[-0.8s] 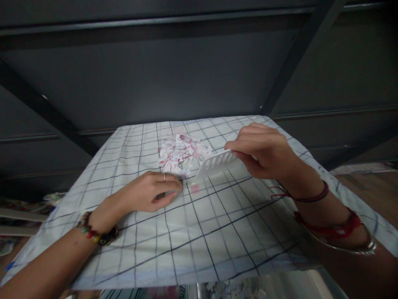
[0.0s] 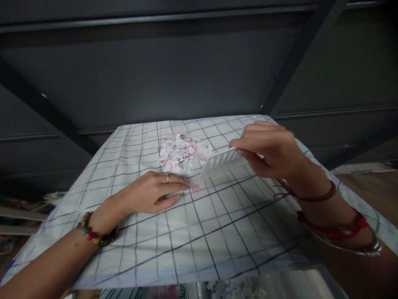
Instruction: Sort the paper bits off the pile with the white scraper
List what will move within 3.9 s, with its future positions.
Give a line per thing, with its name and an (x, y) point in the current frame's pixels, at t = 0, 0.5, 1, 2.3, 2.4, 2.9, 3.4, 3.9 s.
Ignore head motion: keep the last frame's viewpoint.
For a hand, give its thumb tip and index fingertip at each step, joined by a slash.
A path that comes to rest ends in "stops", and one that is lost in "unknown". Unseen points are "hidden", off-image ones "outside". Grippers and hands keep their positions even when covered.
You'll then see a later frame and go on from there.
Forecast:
white slotted plastic scraper: (223, 163) (224, 157) (224, 154) (211, 164) (206, 163) (203, 168) (208, 166) (213, 166)
left hand: (180, 196)/(191, 191) (183, 200)/(197, 191) (180, 192)/(183, 191) (176, 191)/(173, 193) stops
right hand: (242, 151)/(239, 159) (242, 147)/(236, 153) (243, 145)/(236, 150) (235, 153)/(221, 157) (235, 152)/(220, 156) (235, 156)/(216, 160) (237, 154)/(217, 160) (241, 154)/(225, 158)

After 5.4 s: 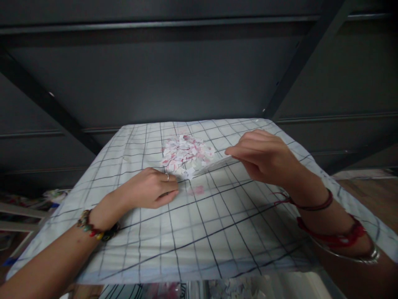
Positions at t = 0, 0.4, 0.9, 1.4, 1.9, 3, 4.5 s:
white slotted plastic scraper: (215, 165) (217, 159) (220, 165) (218, 167) (221, 157) (221, 164) (214, 173)
left hand: (179, 191)/(173, 195) (179, 191)/(173, 195) (178, 192)/(173, 194) (178, 192)/(173, 195) (178, 192)/(173, 195) (178, 191)/(173, 194) (183, 209)/(176, 193)
right hand: (243, 153)/(228, 158) (244, 150)/(230, 154) (243, 154)/(232, 161) (242, 155)/(232, 161) (242, 150)/(234, 157) (241, 154)/(236, 162) (235, 160)/(227, 169)

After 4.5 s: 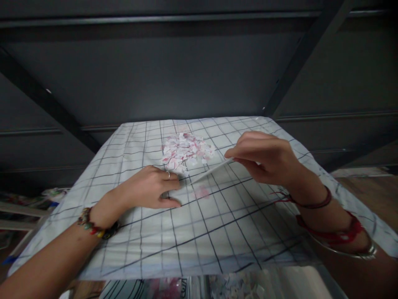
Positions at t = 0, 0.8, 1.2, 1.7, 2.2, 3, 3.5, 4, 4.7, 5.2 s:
white slotted plastic scraper: (215, 169) (215, 187) (230, 216) (246, 239) outside outside outside hidden (235, 151) (205, 150)
small pink paper bit: (203, 193) (203, 203) (210, 229) (221, 244) (222, 260) (152, 297) (154, 298) hidden hidden hidden
left hand: (184, 206)/(177, 190) (182, 223)/(187, 199) (183, 237)/(196, 205) (181, 260)/(210, 212) (161, 261)/(191, 216) (123, 268)/(146, 220) (123, 271)/(146, 223) (121, 274)/(146, 222) (183, 242)/(205, 205) (199, 236)/(220, 207)
right hand: (236, 157)/(228, 166) (239, 167)/(232, 175) (268, 201)/(246, 207) (301, 228)/(270, 226) outside/(275, 295) outside unknown

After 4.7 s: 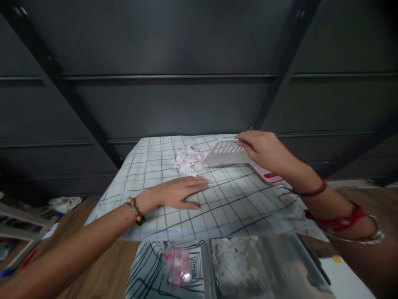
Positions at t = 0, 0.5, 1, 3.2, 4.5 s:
white slotted plastic scraper: (227, 153) (210, 154) (206, 156) (203, 165) (214, 155)
left hand: (198, 211)/(211, 188) (207, 208)/(220, 190) (205, 206)/(217, 192) (181, 179)/(179, 179) unknown
right hand: (239, 143)/(233, 146) (222, 147)/(210, 148) (223, 153)/(212, 155) (219, 158)/(213, 164) (229, 151)/(219, 153)

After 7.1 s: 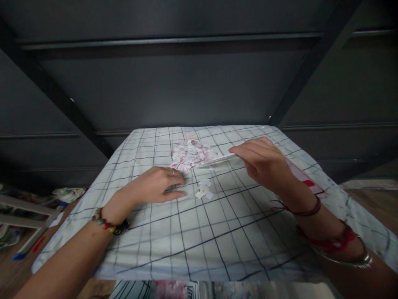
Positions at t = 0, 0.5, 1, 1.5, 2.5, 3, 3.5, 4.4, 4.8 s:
white slotted plastic scraper: (218, 161) (224, 165) (219, 181) (218, 181) (236, 210) (244, 219) (253, 230) (261, 250) (284, 294)
small bunch of white paper bits: (204, 191) (204, 190) (210, 196) (211, 200) (226, 219) (231, 225) (235, 231) (244, 263) (247, 279)
right hand: (245, 154)/(229, 157) (250, 156)/(235, 161) (244, 165)/(231, 172) (243, 166)/(232, 173) (271, 191)/(246, 197) (279, 209)/(253, 216) (306, 221)/(278, 224) (313, 234)/(289, 244) (358, 296)/(313, 285)

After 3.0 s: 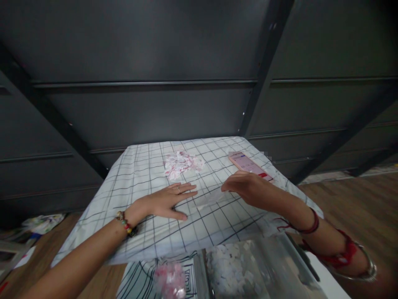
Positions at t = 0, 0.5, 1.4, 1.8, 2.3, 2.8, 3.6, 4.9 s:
white slotted plastic scraper: (216, 197) (222, 201) (225, 209) (234, 225) (249, 218) (215, 163) stops
small bunch of white paper bits: (210, 204) (213, 208) (219, 223) (219, 231) hidden hidden hidden hidden
left hand: (185, 223)/(198, 195) (184, 240)/(196, 205) (184, 241)/(193, 204) (194, 246)/(202, 204) (193, 246)/(202, 205) (197, 207)/(205, 188) (194, 201)/(200, 188) (193, 194)/(196, 189)
right hand: (234, 186)/(222, 194) (247, 189)/(235, 195) (247, 193)/(238, 203) (260, 214)/(247, 217) (272, 210)/(257, 213) (228, 158)/(217, 160) (225, 157)/(218, 162) (230, 155)/(218, 158)

